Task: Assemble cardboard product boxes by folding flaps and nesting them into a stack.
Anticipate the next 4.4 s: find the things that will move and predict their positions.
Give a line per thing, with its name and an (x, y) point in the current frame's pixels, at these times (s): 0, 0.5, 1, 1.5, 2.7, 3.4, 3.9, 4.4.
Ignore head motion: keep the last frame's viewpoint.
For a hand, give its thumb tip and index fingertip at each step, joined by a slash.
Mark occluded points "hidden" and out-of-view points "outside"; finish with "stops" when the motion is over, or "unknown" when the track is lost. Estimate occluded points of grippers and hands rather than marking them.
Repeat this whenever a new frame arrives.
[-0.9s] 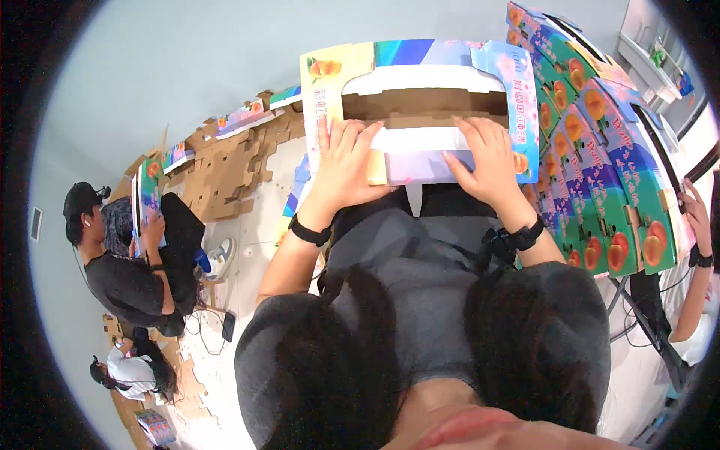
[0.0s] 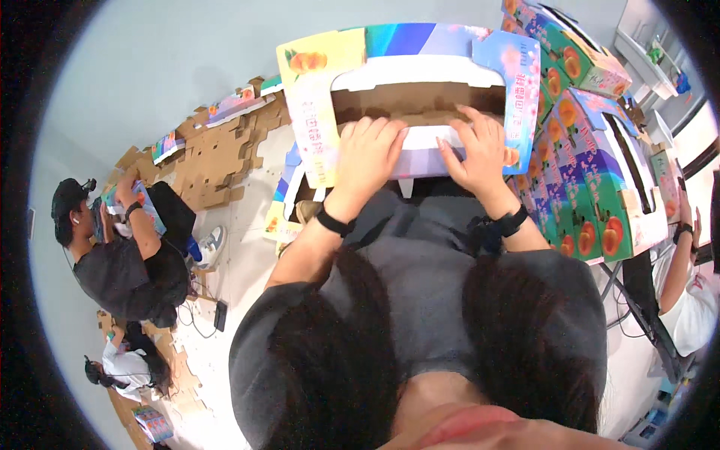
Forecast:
colorful peach cardboard box: (409, 103) (414, 117) (414, 123) (425, 122) (419, 89) (450, 56) (469, 59) (477, 74)
left hand: (407, 135)/(402, 128) (408, 165)/(408, 158) (417, 177)/(414, 164) (423, 187)/(418, 168) (410, 107)/(406, 98) (310, 162)/(238, 122) (415, 201)/(367, 123) (429, 199)/(396, 148)
right hand: (443, 141)/(454, 122) (494, 61)/(498, 51) (511, 74)/(512, 72) (506, 108)/(532, 79) (427, 151)/(433, 92) (531, 61)/(505, 47) (548, 45)/(515, 40) (532, 96)/(515, 56)

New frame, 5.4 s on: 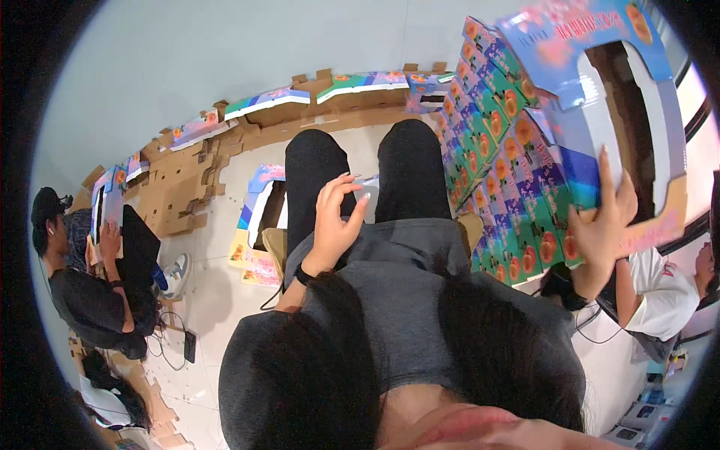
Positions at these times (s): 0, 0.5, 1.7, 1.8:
colorful peach cardboard box: (602, 129) (593, 175) stops
left hand: (363, 198)/(359, 187) (371, 204)/(366, 191) (377, 215)/(376, 199) (377, 215)/(376, 200)
right hand: (582, 204)/(604, 152) (613, 212)/(613, 172) (523, 161)/(530, 140) (511, 165)/(515, 142)

